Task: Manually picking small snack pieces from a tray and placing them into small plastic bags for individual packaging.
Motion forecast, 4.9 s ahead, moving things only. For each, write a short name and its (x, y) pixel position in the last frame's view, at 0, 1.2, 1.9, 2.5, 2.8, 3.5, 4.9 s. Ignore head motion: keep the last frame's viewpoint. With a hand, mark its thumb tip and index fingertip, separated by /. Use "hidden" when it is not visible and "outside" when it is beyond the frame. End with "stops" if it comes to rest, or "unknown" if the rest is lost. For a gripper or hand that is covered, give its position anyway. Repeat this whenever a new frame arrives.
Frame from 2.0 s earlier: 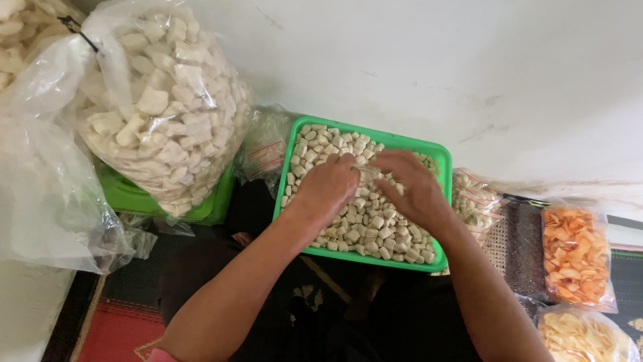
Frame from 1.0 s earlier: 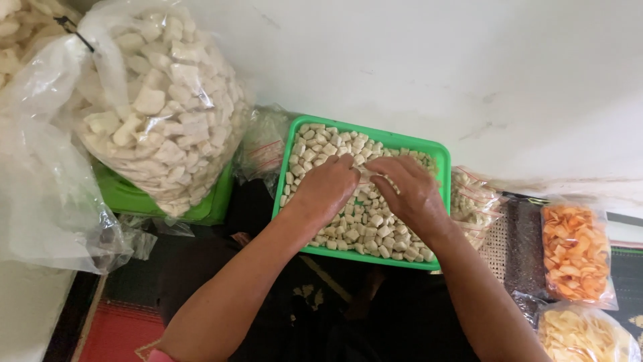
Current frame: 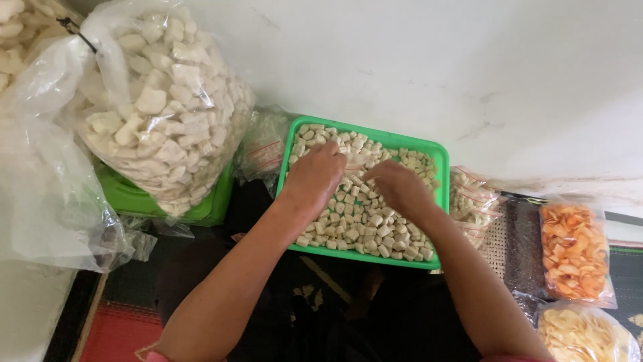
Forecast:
small clear zip bag with red stripe: (355, 168) (359, 177) (362, 178) (354, 168) (354, 168) (362, 182) (359, 168)
left hand: (325, 167)/(333, 171) (334, 178)/(341, 181) (337, 180)/(343, 182) (326, 173)/(334, 174) (326, 174)/(334, 174) (335, 177)/(346, 180) (333, 170)/(335, 175)
right hand: (382, 177)/(365, 174) (365, 173)/(370, 158) (361, 187)/(365, 179) (357, 199)/(352, 190) (358, 205)/(353, 194) (372, 174)/(365, 171) (366, 197)/(361, 193)

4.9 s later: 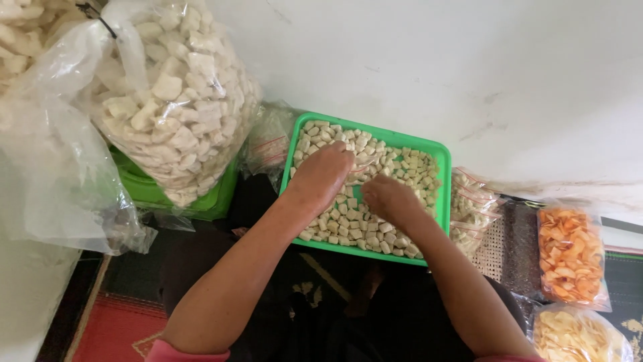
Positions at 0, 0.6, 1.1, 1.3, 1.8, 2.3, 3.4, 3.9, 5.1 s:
small clear zip bag with red stripe: (364, 166) (360, 168) (363, 179) (364, 179) (363, 184) (359, 187) (358, 166) (358, 171) (361, 177)
left hand: (338, 168)/(339, 173) (336, 167)/(340, 172) (341, 169)/(346, 176) (349, 172)/(348, 177) (349, 174)/(347, 181) (352, 174)/(349, 181) (341, 161)/(338, 171) (337, 160)/(336, 169) (340, 172)/(344, 177)
right hand: (368, 196)/(364, 192) (383, 180)/(385, 171) (374, 172)/(372, 168) (375, 182)/(369, 172) (379, 183)/(373, 184) (373, 180)/(371, 182) (356, 199)/(351, 186) (379, 180)/(379, 170) (385, 176)/(368, 176)

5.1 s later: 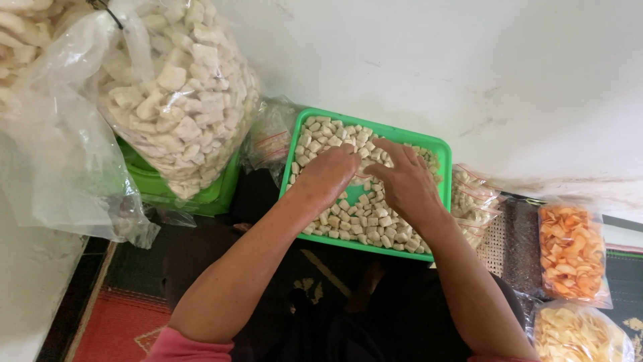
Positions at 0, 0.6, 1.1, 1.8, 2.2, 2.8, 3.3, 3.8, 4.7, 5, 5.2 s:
small clear zip bag with red stripe: (363, 172) (356, 157) (359, 164) (360, 175) (359, 179) (360, 181) (359, 182) (358, 184) (359, 197) (371, 194) (391, 196)
small off-white snack pieces: hidden hidden (395, 146) (368, 157) hidden hidden hidden hidden hidden hidden hidden
left hand: (342, 167)/(346, 172) (337, 156)/(339, 161) (340, 159)/(340, 168) (355, 166)/(347, 170) (354, 171)/(346, 172) (353, 170)/(348, 173) (353, 168)/(347, 173) (352, 166)/(349, 174) (358, 177)/(357, 178) (360, 172)/(361, 176) (367, 183)/(365, 185)
right hand: (387, 171)/(370, 172) (359, 189)/(352, 181) (395, 153)/(401, 136) (370, 165)/(360, 162) (369, 167)/(367, 165) (371, 167)/(370, 172) (367, 175)/(363, 167) (370, 169)/(367, 172) (367, 177)/(364, 169) (372, 180)/(366, 174) (377, 186)/(375, 181)

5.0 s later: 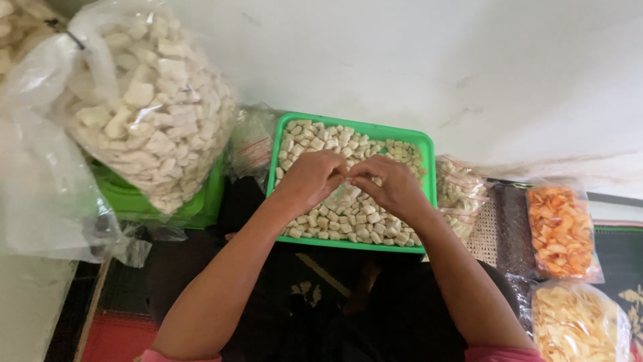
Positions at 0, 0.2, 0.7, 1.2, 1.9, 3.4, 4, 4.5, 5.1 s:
small clear zip bag with red stripe: (341, 195) (350, 198) (447, 172) (510, 192) (487, 174) stops
small clear zip bag with red stripe: hidden hidden hidden hidden hidden hidden (256, 115) (350, 138) (372, 158)
left hand: (343, 173)/(344, 178) (350, 184)/(349, 186) (351, 173)/(353, 164) (338, 175)/(345, 160) (321, 183)/(323, 179) (376, 189)/(383, 167) (370, 177)/(379, 157) (359, 169)/(347, 134) (358, 151)/(363, 144)
right hand: (355, 181)/(349, 175) (360, 187)/(358, 181) (473, 171)/(471, 166) (536, 188)/(533, 192) (507, 165)/(504, 168) (248, 134)/(247, 129) (258, 122)/(260, 119) (367, 144)/(364, 142) (396, 155)/(392, 127)

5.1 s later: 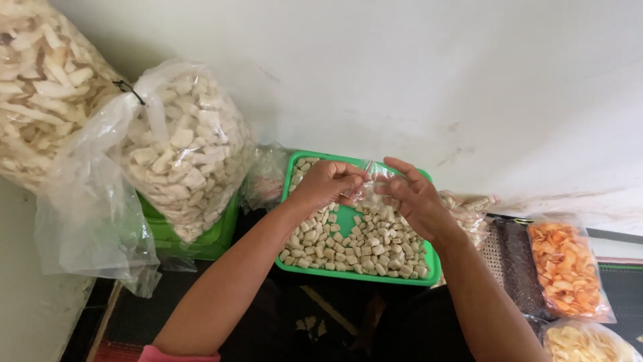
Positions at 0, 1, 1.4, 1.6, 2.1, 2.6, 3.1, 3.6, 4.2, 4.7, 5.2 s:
small clear zip bag with red stripe: (373, 186) (388, 188) (385, 190) (377, 188) (377, 194) (378, 189) (373, 201) (377, 193) (374, 204) (375, 197) (363, 194)
left hand: (360, 180)/(365, 174) (377, 187)/(379, 180) (380, 190)/(373, 191) (380, 196)/(367, 194) (378, 186)/(376, 186) (384, 205)/(368, 200) (383, 211)/(367, 206) (367, 201)/(366, 204) (368, 211)/(371, 205) (356, 199)/(356, 204) (341, 187)/(342, 196)
right hand: (393, 183)/(390, 160) (401, 173)/(401, 169) (393, 178)/(395, 163) (392, 183)/(391, 169) (383, 196)/(382, 171) (390, 188)/(381, 177) (384, 212)/(382, 210) (393, 197)/(389, 190) (382, 216)/(376, 214) (396, 204)/(390, 193) (381, 218)/(374, 207)

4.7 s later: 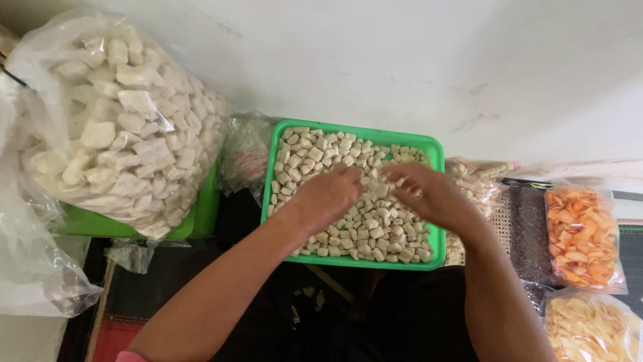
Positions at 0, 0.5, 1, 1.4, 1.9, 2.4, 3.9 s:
small clear zip bag with red stripe: (371, 184) (356, 183) (356, 184) (357, 189) (356, 188) (355, 183) (349, 172)
small off-white snack pieces: hidden hidden (369, 173) (350, 178) hidden hidden hidden
left hand: (348, 187)/(348, 192) (330, 175)/(331, 186) (331, 180)/(335, 189) (344, 190)/(339, 185) (341, 186)/(337, 188) (340, 183)/(335, 186) (323, 172)/(327, 176)
right hand: (395, 195)/(388, 182) (378, 204)/(370, 190) (375, 181)/(375, 168) (368, 184)/(353, 184) (381, 187)/(363, 189) (385, 185)/(355, 177) (389, 163)/(368, 156)

